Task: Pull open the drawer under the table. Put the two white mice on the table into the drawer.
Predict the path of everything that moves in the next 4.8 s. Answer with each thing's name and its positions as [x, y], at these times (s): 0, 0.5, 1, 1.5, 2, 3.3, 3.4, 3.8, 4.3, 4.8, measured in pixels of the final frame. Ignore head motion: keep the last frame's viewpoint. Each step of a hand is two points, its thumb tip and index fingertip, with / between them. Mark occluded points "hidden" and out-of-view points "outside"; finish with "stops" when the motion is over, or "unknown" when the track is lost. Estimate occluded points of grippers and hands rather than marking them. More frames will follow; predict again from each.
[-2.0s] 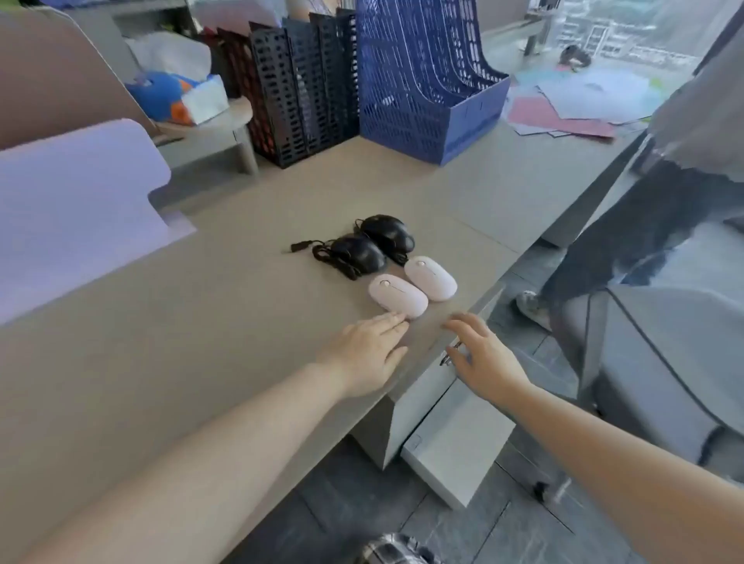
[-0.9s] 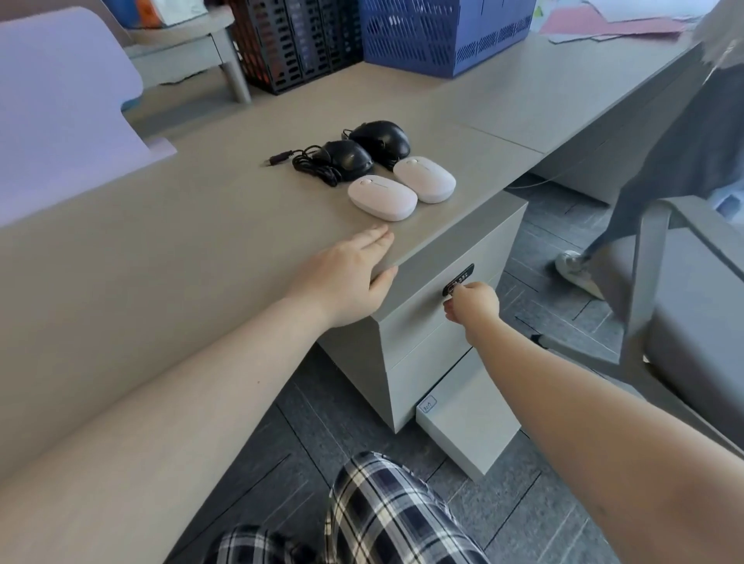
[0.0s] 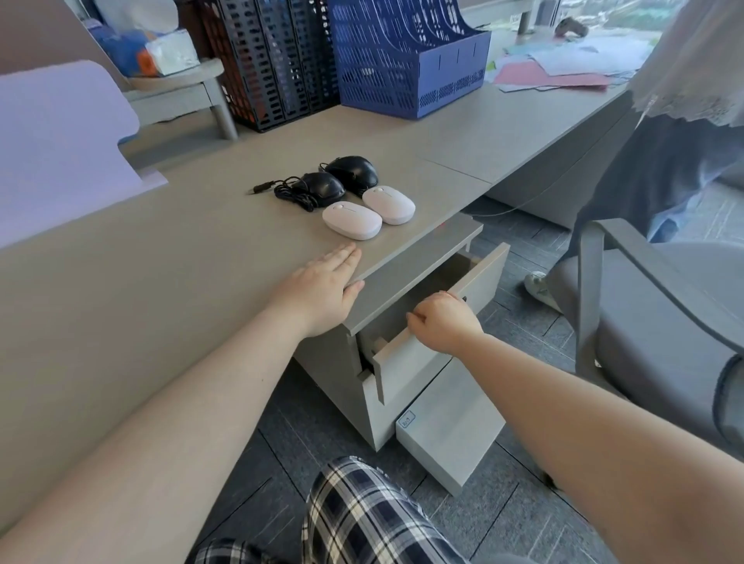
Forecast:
wooden cabinet drawer: [432, 316] [458, 337] [486, 371] [500, 380] stops
white wireless mouse: [351, 220] [351, 220] [351, 220] [351, 220] [351, 220] [463, 325] [463, 334] [452, 342] [448, 349] [438, 347]
white wireless mouse: [388, 203] [388, 203] [388, 203] [388, 203] [388, 203] [487, 293] [479, 302] [467, 323] [461, 327] [465, 330]
left hand: [359, 278]/[358, 243] [361, 299]/[348, 254] [364, 307]/[347, 261] [363, 295]/[350, 265] [376, 244]/[334, 208] [487, 339]/[437, 288] [485, 346]/[439, 296] [467, 356]/[433, 308] [461, 373]/[429, 318] [440, 300]/[430, 297]
right hand: [414, 308]/[420, 326] [484, 353]/[506, 371] [553, 394]/[569, 414] [526, 369]/[539, 383] [419, 226]/[429, 207] [481, 310]/[490, 276] [477, 319]/[485, 287] [463, 337]/[472, 303] [455, 341]/[466, 310] [464, 291]/[467, 298]

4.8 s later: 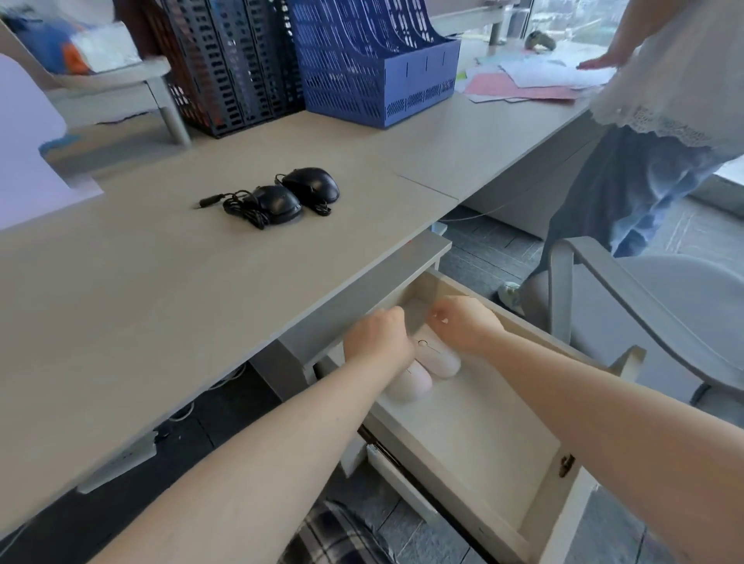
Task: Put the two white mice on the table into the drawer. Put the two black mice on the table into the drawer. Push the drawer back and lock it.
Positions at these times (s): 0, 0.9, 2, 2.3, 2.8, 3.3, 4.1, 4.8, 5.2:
wooden cabinet drawer: [482, 419] [482, 419] [482, 419] [482, 419] [482, 419] [482, 419] [482, 419] [456, 401] [427, 374]
black wired mouse: [276, 203] [274, 204] [361, 275] [419, 317] [462, 398] [470, 445] [468, 445] [438, 420] [438, 420]
black wired mouse: [312, 186] [303, 180] [396, 248] [470, 307] [505, 390] [496, 408] [511, 420] stops
left hand: [403, 326]/[394, 321] [305, 215]/[249, 175] [390, 300]/[353, 246] [446, 346]/[409, 282] [493, 421]/[462, 382] [476, 448]/[455, 409] [475, 419]/[449, 402] [389, 278]/[365, 244] [340, 254]/[320, 247]
right hand: [431, 313]/[434, 320] [300, 190]/[319, 155] [395, 272]/[386, 234] [454, 318]/[450, 274] [489, 398]/[490, 378] [487, 425]/[471, 374] [518, 363]/[513, 337] [579, 385]/[581, 365] [517, 348]/[514, 354]

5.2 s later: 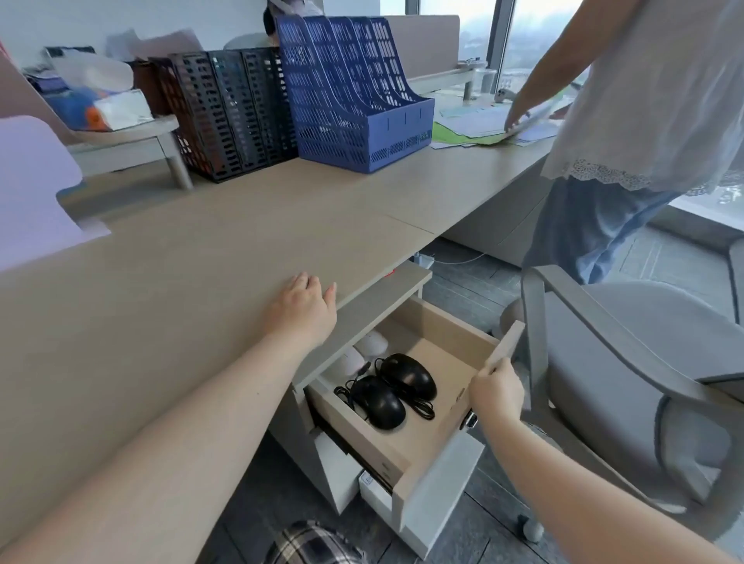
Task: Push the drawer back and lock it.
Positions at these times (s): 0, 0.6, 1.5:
wooden cabinet drawer: [413, 398] [383, 363] [367, 341]
left hand: [329, 285]/[311, 279] [322, 278]/[314, 259] [322, 277]/[314, 257]
right hand: [493, 368]/[491, 374] [410, 353]/[401, 362] [382, 352]/[377, 345]

